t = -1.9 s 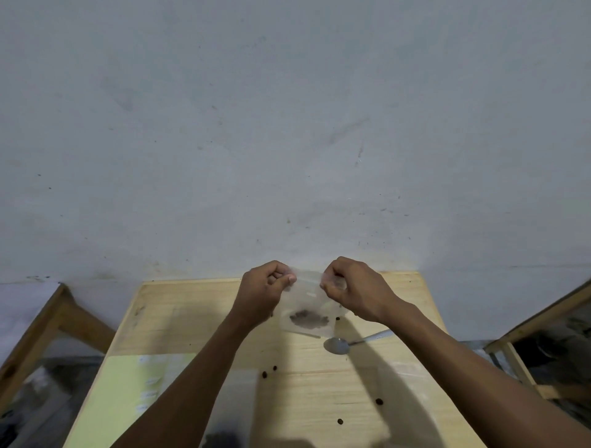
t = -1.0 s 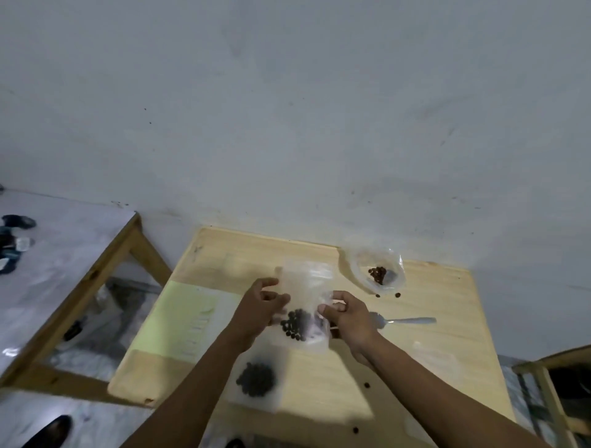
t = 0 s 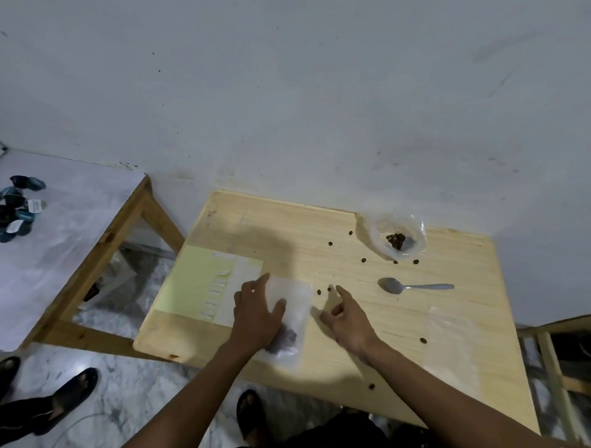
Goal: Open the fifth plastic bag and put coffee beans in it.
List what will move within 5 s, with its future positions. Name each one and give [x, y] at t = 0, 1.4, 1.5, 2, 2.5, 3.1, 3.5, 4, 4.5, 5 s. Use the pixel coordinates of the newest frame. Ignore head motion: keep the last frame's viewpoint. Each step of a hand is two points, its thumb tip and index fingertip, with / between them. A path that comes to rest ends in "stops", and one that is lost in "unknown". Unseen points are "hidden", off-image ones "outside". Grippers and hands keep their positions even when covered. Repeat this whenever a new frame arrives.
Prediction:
clear zip bag: [452, 353] [446, 335] [447, 315] [417, 263] [399, 255] [404, 261] [409, 255] [416, 253] [413, 257] [390, 259]
left hand: [282, 297]/[265, 272] [445, 294]/[455, 297] [445, 275]/[454, 278] [406, 227]/[403, 232] [392, 226]/[391, 231] [390, 247]/[388, 252] [397, 249]/[391, 209] [407, 249]/[401, 226] [400, 274]/[393, 238] [377, 273]/[369, 249]
right hand: [318, 310]/[335, 285] [468, 306]/[468, 310] [472, 290]/[470, 301] [411, 247]/[404, 246] [402, 240]/[395, 241] [416, 252]/[417, 265] [421, 243]/[423, 255] [441, 233]/[441, 241] [445, 240]/[445, 250] [454, 254]/[447, 257]

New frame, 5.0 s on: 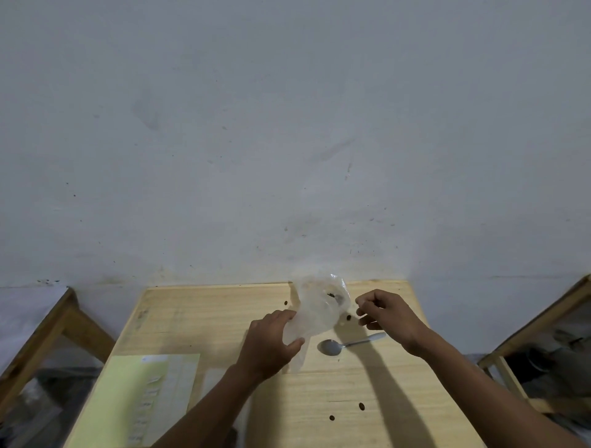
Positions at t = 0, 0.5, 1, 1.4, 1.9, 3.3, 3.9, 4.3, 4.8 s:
clear zip bag: [309, 322] [292, 324] [304, 321] [319, 312] [318, 324] [324, 335] [323, 327] [312, 325] [314, 323]
metal spoon: [349, 345] [347, 344] [349, 332] [344, 292] [345, 289] [350, 311] [351, 300] [359, 300] [361, 294]
left hand: [302, 339]/[294, 317] [286, 332]/[280, 309] [296, 329]/[298, 307] [307, 319]/[312, 300] [307, 332]/[314, 308] [314, 342]/[320, 319] [314, 338]/[316, 318] [305, 332]/[304, 308] [311, 331]/[306, 307]
right hand: [361, 304]/[358, 309] [362, 341]/[353, 327] [372, 332]/[369, 334] [356, 292]/[354, 296] [360, 298]/[355, 290] [366, 318]/[360, 312] [365, 309]/[359, 305] [384, 300]/[372, 301] [386, 282]/[371, 289]

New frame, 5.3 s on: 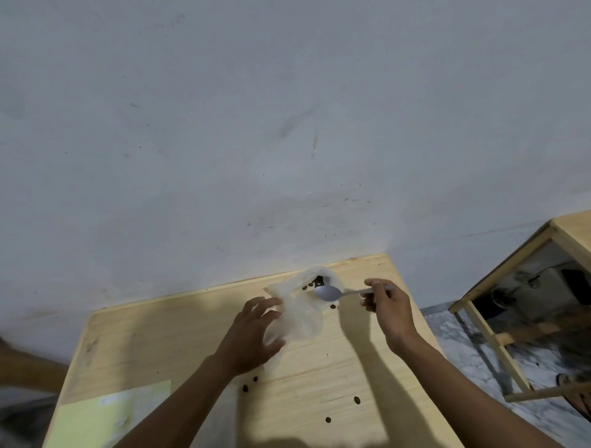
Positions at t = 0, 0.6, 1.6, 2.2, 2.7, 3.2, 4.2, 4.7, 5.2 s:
clear zip bag: [293, 325] [308, 323] [302, 321] [295, 316] [294, 319] [291, 322] [292, 319] [292, 319] [295, 322]
metal spoon: [349, 293] [332, 297] [335, 298] [351, 281] [338, 286] [333, 292] [321, 282] [347, 281] [341, 286]
pile of coffee beans: hidden hidden [308, 289] [325, 284] hidden hidden hidden hidden hidden
left hand: [285, 341]/[282, 318] [294, 331]/[301, 309] [297, 332]/[296, 309] [291, 329]/[285, 300] [291, 330]/[285, 304] [284, 335]/[283, 315] [290, 332]/[286, 307] [289, 330]/[284, 312] [292, 336]/[287, 317]
right hand: [378, 285]/[365, 285] [355, 297]/[344, 293] [360, 296]/[347, 297] [386, 259]/[367, 271] [366, 265]/[351, 277] [361, 294]/[356, 286] [344, 286]/[337, 278] [380, 271]/[367, 271] [367, 269]/[353, 272]

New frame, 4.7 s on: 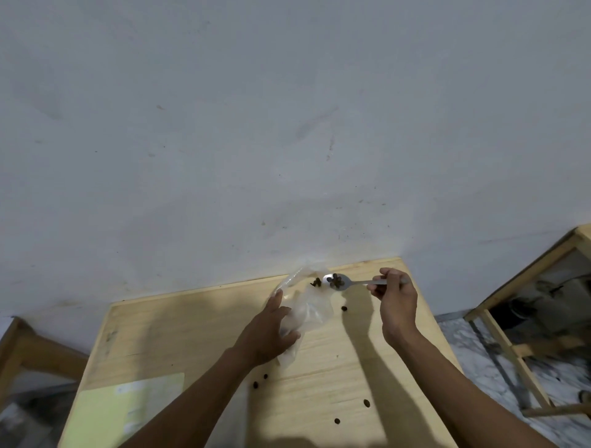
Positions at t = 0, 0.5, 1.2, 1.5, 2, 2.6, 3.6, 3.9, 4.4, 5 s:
clear zip bag: [304, 319] [307, 322] [302, 328] [304, 324] [308, 324] [307, 327] [285, 358] [291, 357] [302, 338] [304, 336]
metal spoon: [360, 283] [354, 288] [334, 283] [335, 280] [348, 291] [362, 301] [368, 364] [363, 370] stops
pile of coffee beans: hidden hidden hidden hidden hidden hidden [278, 383] [283, 381] [299, 359] [308, 358]
left hand: [300, 330]/[296, 311] [303, 335]/[298, 316] [295, 341]/[297, 317] [298, 338]/[297, 314] [303, 337]/[300, 315] [304, 342]/[297, 320] [285, 373]/[269, 351] [291, 370]/[274, 345] [294, 345]/[287, 327] [270, 328]/[272, 335]
right hand: [393, 275]/[380, 274] [380, 271]/[366, 274] [352, 300]/[354, 287] [352, 293]/[351, 285] [374, 293]/[365, 287] [396, 269]/[380, 271] [389, 333]/[386, 346] [385, 328]/[396, 326] [330, 305]/[327, 317] [310, 321]/[308, 311]

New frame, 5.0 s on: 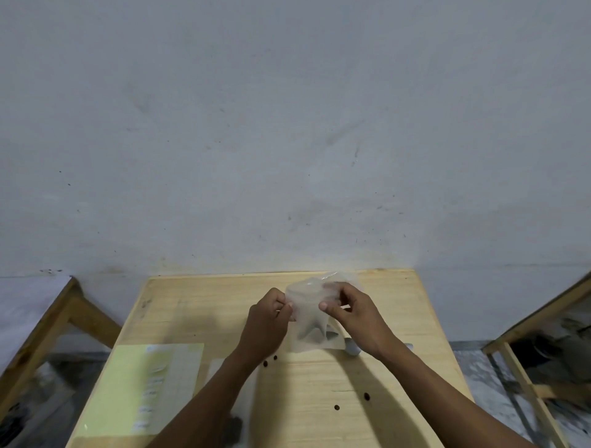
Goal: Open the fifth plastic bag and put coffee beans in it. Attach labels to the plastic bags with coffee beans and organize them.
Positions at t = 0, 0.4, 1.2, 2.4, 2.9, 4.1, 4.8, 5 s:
clear zip bag: [315, 316] [309, 331] [305, 318] [287, 335] [280, 334] [37, 435] [27, 434] [59, 400]
small white label: hidden hidden hidden hidden hidden hidden [135, 350] [107, 339]
pile of coffee beans: [317, 335] [310, 352] [307, 337] [284, 345] [279, 352] outside outside [53, 429]
left hand: [286, 306]/[287, 311] [280, 299]/[282, 305] [272, 301]/[276, 307] [278, 307]/[275, 315] [257, 305]/[254, 313] outside/[5, 421] outside [21, 378]/[32, 381]
right hand: [322, 303]/[321, 295] [330, 293]/[331, 295] [325, 298]/[324, 290] [289, 306]/[292, 310] [298, 301]/[303, 305] [164, 359]/[161, 367] [137, 347]/[135, 353] [91, 344]/[79, 350]

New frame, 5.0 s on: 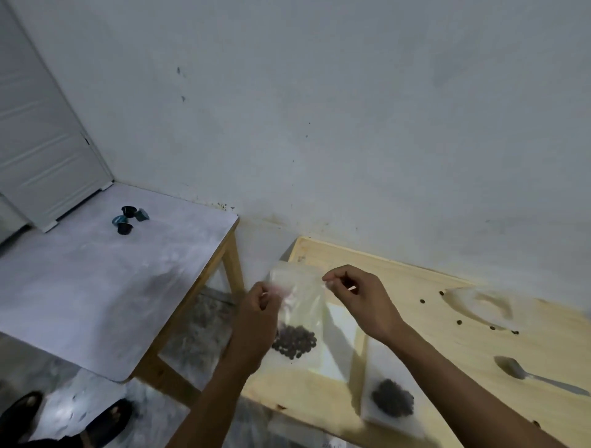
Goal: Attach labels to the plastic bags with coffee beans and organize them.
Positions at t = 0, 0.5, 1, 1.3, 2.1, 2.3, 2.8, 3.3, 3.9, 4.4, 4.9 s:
clear zip bag of coffee beans: [393, 383] [393, 383] [393, 383] [393, 383] [393, 383] [393, 383] [393, 383] [391, 381] [371, 374] [277, 348] [263, 349]
clear zip bag: [295, 319] [349, 307] [348, 299] [342, 309] [355, 289] [349, 283] [345, 274] stops
small white label: [327, 282] [352, 277] [348, 272] [344, 280] [358, 270] [351, 266] [347, 260] stops
pile of coffee beans: [294, 341] [348, 324] [345, 320] [339, 332] [352, 302] [347, 293] [344, 283] stops
left hand: [279, 291]/[285, 296] [350, 275]/[357, 269] [349, 266]/[352, 262] [342, 276]/[345, 272] [338, 302]/[334, 289] [336, 293]/[331, 280] [334, 289]/[326, 277] [371, 352]/[364, 345] [356, 340]/[359, 346] [262, 319]/[265, 321] [242, 323]/[248, 325]
right hand: [332, 282]/[325, 283] [364, 273]/[373, 259] [360, 270]/[367, 267] [356, 279]/[356, 295] [374, 301]/[382, 287] [366, 297]/[373, 281] [372, 295]/[375, 278] [417, 354]/[418, 341] [403, 342]/[407, 354] [331, 327]/[325, 326] [319, 317]/[319, 323]

